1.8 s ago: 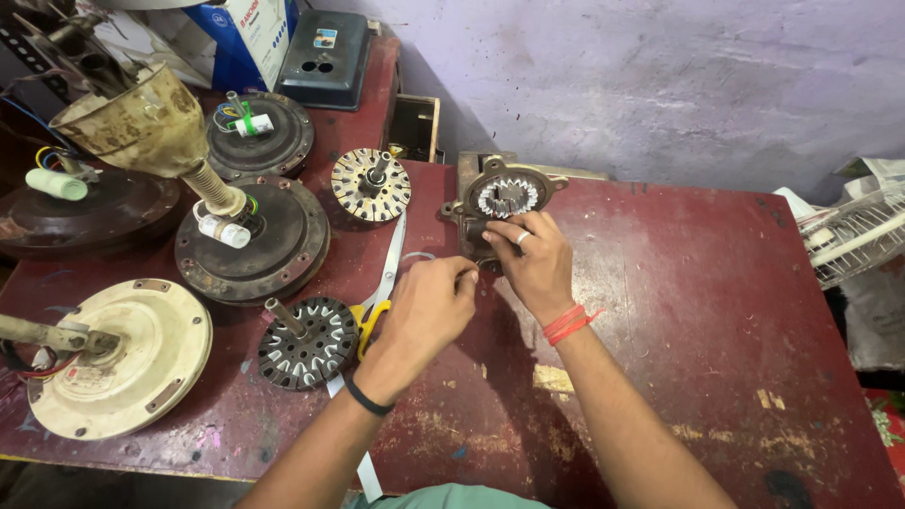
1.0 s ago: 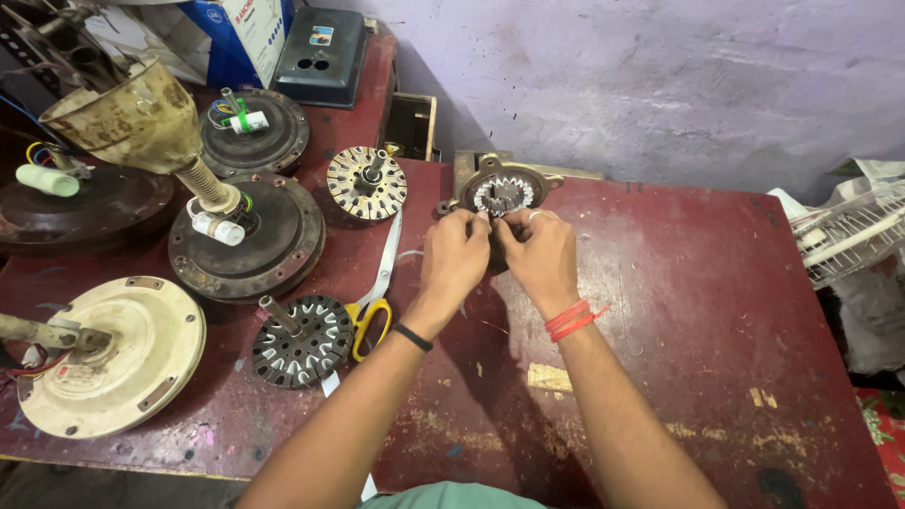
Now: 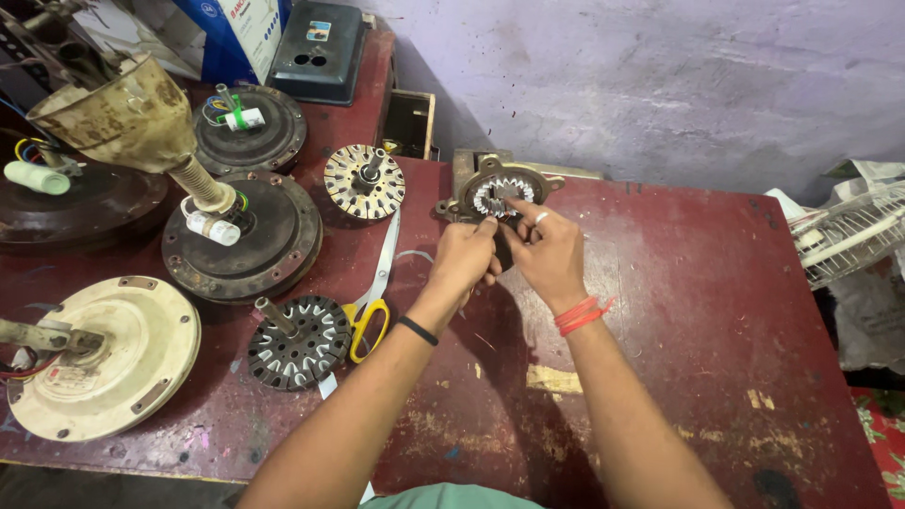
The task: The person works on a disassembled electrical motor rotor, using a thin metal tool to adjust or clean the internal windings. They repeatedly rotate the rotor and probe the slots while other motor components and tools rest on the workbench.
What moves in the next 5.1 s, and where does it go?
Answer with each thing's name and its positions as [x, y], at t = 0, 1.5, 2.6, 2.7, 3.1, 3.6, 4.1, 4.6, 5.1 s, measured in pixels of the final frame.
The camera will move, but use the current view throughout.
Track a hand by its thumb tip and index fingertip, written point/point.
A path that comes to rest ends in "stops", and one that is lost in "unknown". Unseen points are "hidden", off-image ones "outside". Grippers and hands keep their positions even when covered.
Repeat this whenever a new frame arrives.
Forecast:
left hand: [491, 215]/[500, 250] [491, 213]/[501, 250] [488, 213]/[498, 242] [489, 214]/[499, 241] [492, 218]/[499, 244] [493, 221]/[498, 252] [491, 217]/[502, 226] [489, 223]/[494, 220] [491, 223]/[488, 231]
right hand: [505, 227]/[509, 200] [536, 210]/[523, 171] [521, 212]/[509, 175] [525, 212]/[514, 171] [526, 215]/[502, 175] [511, 223]/[503, 175] stops

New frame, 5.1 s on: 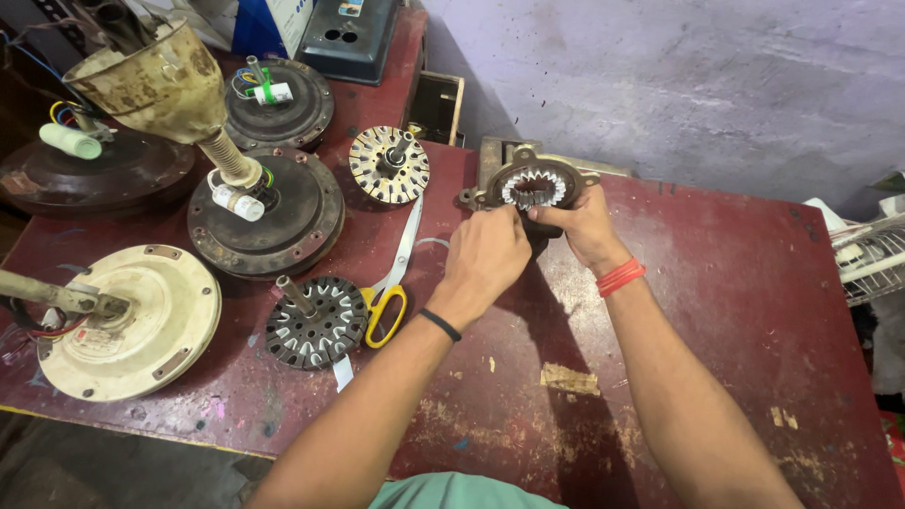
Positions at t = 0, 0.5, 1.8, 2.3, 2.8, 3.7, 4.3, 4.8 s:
left hand: [515, 220]/[511, 228] [525, 223]/[516, 239] [516, 218]/[518, 216] [522, 213]/[508, 231] [508, 214]/[507, 239] [498, 227]/[494, 254] [499, 217]/[474, 188] [523, 211]/[524, 179]
right hand: [531, 214]/[533, 173] [532, 218]/[531, 170] [531, 216]/[528, 186] [533, 220]/[531, 181] [531, 219]/[529, 178] [523, 227]/[521, 190] [528, 222]/[523, 187] [538, 210]/[550, 183]

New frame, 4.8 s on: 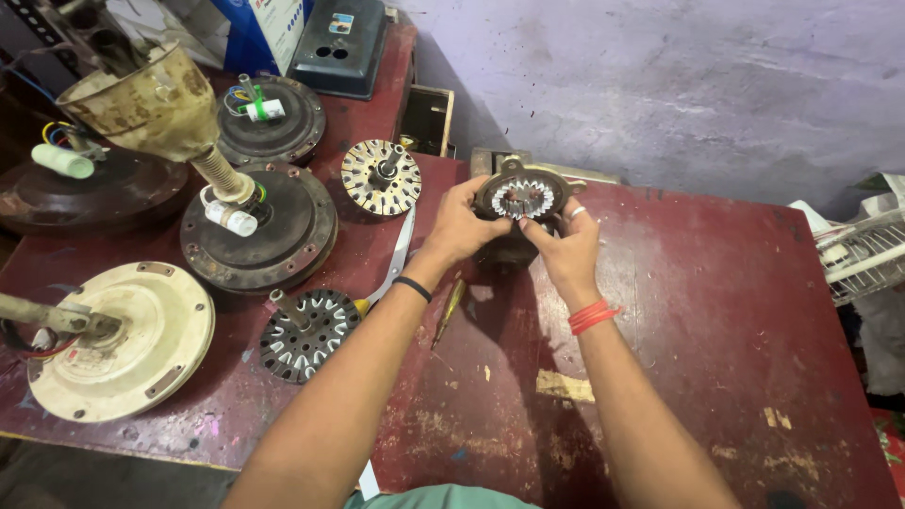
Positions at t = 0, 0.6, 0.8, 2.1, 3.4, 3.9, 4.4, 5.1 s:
round metal motor housing with white-lined stator slots: [522, 198] [520, 193] [522, 199] [533, 190] [499, 216] [503, 213] [505, 201] [509, 203]
left hand: [509, 221]/[509, 190] [510, 220]/[510, 195] [510, 223]/[512, 199] [510, 219]/[514, 175] [496, 221]/[494, 199] [496, 222]/[496, 201] [498, 221]/[497, 173] [503, 221]/[502, 197]
right hand: [523, 220]/[535, 193] [519, 221]/[529, 191] [522, 218]/[534, 190] [526, 216]/[531, 181] [516, 226]/[508, 193] [511, 226]/[509, 197] [510, 220]/[514, 184] [515, 222]/[511, 195]

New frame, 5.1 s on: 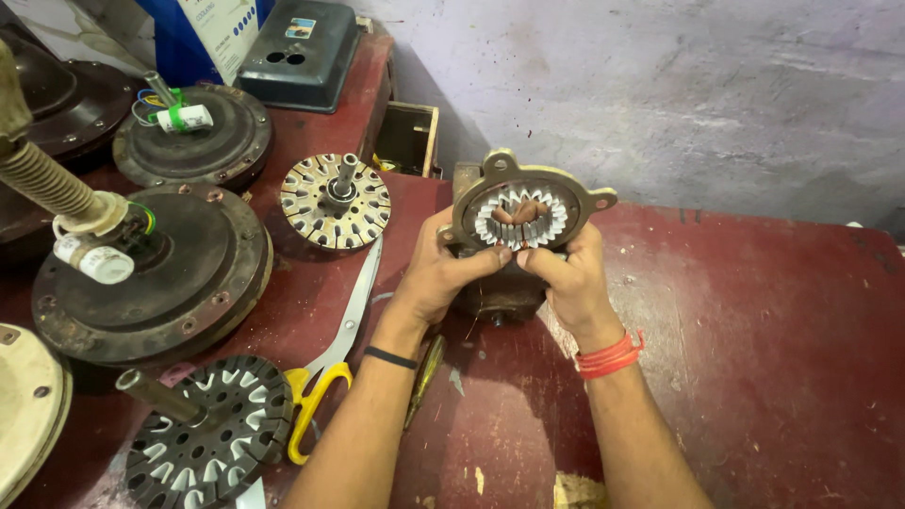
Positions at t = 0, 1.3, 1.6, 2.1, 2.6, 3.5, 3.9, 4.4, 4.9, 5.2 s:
thin copper wire: [477, 304] [477, 304] [477, 304] [477, 304] [477, 304] [477, 304] [518, 315] [489, 265] [488, 254] [490, 252]
left hand: [509, 254]/[507, 219] [507, 258]/[504, 231] [506, 259]/[504, 232] [457, 230]/[478, 197] [417, 218]/[431, 229] [434, 207]/[441, 216] [522, 340]/[522, 347] [462, 257]/[469, 279] [474, 253]/[478, 278] [472, 257]/[473, 274]
right hand: [528, 255]/[521, 217] [522, 256]/[515, 227] [521, 257]/[517, 229] [595, 247]/[552, 197] [596, 230]/[575, 231] [548, 272]/[563, 261] [497, 295]/[490, 263] [504, 281]/[510, 275] [503, 267]/[511, 264] [509, 256]/[519, 253]

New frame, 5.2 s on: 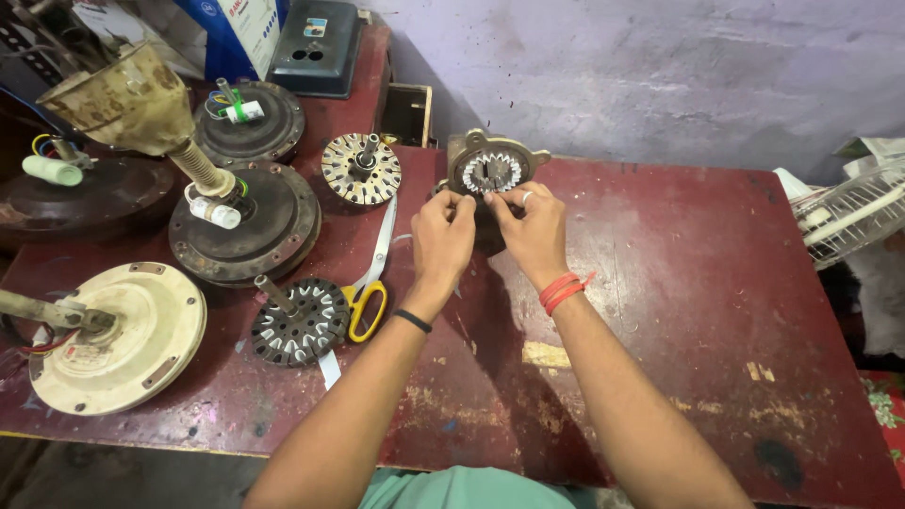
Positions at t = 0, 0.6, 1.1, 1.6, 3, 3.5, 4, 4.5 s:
left hand: [467, 196]/[468, 209] [478, 188]/[483, 208] [478, 177]/[486, 201] [476, 184]/[485, 199] [478, 189]/[484, 209] [476, 198]/[477, 204] stops
right hand: [490, 195]/[497, 194] [495, 204]/[518, 192] [520, 187]/[505, 154] [517, 198]/[491, 169] [493, 201]/[489, 159] [496, 198]/[483, 159] [494, 200]/[484, 159] [491, 202]/[482, 170]

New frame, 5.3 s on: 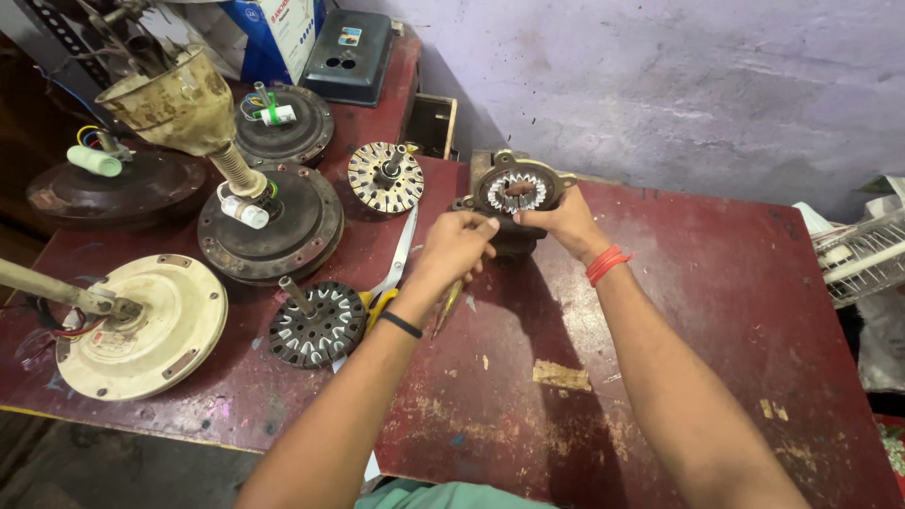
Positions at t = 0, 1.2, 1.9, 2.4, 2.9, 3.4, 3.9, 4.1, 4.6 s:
thin copper wire: hidden hidden hidden hidden hidden [506, 223] [486, 233] stops
left hand: [492, 227]/[491, 233] [511, 213]/[489, 167] [510, 210]/[509, 179] [510, 211]/[509, 182] [508, 217]/[507, 180] [494, 229]/[469, 222] [476, 236]/[475, 236] stops
right hand: [515, 218]/[512, 186] [519, 216]/[511, 188] [522, 217]/[521, 186] [524, 216]/[519, 188] [529, 218]/[528, 186] [516, 222]/[521, 210] [518, 215]/[540, 202] [518, 214]/[582, 164] [519, 214]/[527, 178]

